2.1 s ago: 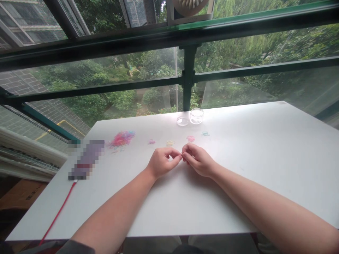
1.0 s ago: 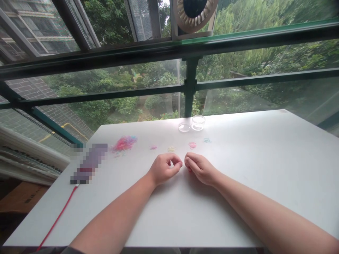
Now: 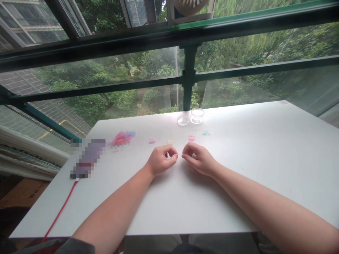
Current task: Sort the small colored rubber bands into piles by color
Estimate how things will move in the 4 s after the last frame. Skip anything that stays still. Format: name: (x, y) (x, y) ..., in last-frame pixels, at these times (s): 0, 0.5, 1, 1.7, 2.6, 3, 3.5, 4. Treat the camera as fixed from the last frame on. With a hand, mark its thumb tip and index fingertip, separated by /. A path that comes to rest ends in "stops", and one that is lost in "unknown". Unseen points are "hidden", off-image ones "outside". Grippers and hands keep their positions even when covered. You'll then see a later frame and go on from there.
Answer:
small yellow rubber band: (180, 155) (179, 158) (178, 156) (169, 142) (170, 143) (171, 144) hidden hidden
left hand: (176, 156)/(177, 158) (177, 157)/(177, 159) (175, 157)/(175, 160) (166, 142)/(168, 143) (167, 143)/(168, 144) (168, 144)/(169, 144) (138, 137)/(141, 137) (131, 138)/(132, 140)
right hand: (184, 157)/(185, 157) (182, 161)/(182, 155) (187, 155)/(187, 157) (185, 155)/(187, 158) (186, 153)/(188, 157) (186, 151)/(190, 156) (186, 151)/(188, 155) (175, 158)/(170, 154)

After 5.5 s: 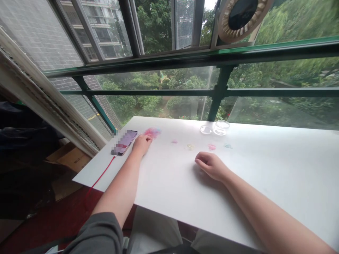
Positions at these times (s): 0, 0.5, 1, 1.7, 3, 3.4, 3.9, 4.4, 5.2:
small yellow rubber band: (151, 139) (157, 132) (199, 150) (199, 157) stops
left hand: (151, 141)/(152, 141) (157, 133)/(158, 133) (198, 152)/(196, 152) (199, 159)/(197, 158) (198, 160)/(197, 161) stops
right hand: (197, 161)/(198, 165) (196, 161)/(197, 163) (200, 157)/(198, 152) (201, 159)/(201, 161) (200, 160)/(200, 161) (202, 159)/(201, 161) (202, 159)/(202, 160) (203, 158)/(202, 159) (200, 161)/(201, 163)

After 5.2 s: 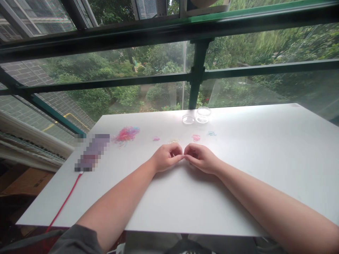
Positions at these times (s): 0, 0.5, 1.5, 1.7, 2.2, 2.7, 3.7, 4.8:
small yellow rubber band: (184, 156) (184, 157) (184, 154) (184, 154) (183, 153) (183, 153) (181, 153) (172, 142)
left hand: (184, 157)/(181, 158) (184, 158)/(182, 158) (182, 156)/(182, 157) (182, 155)/(182, 156) (181, 153)/(180, 155) (183, 154)/(182, 156) (180, 155)/(179, 156) (170, 143)/(171, 144)

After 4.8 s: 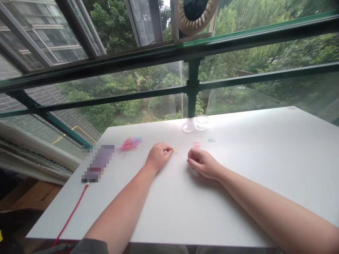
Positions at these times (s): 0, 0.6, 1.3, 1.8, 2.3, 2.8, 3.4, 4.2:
small colored rubber band: hidden hidden hidden hidden hidden hidden (125, 152) (154, 149)
left hand: (172, 151)/(173, 152) (167, 156)/(172, 151) (168, 154)/(170, 149) (167, 151)/(169, 148) (155, 152)/(154, 152) (131, 157)/(131, 155) (125, 152)/(127, 154) (153, 147)/(156, 152)

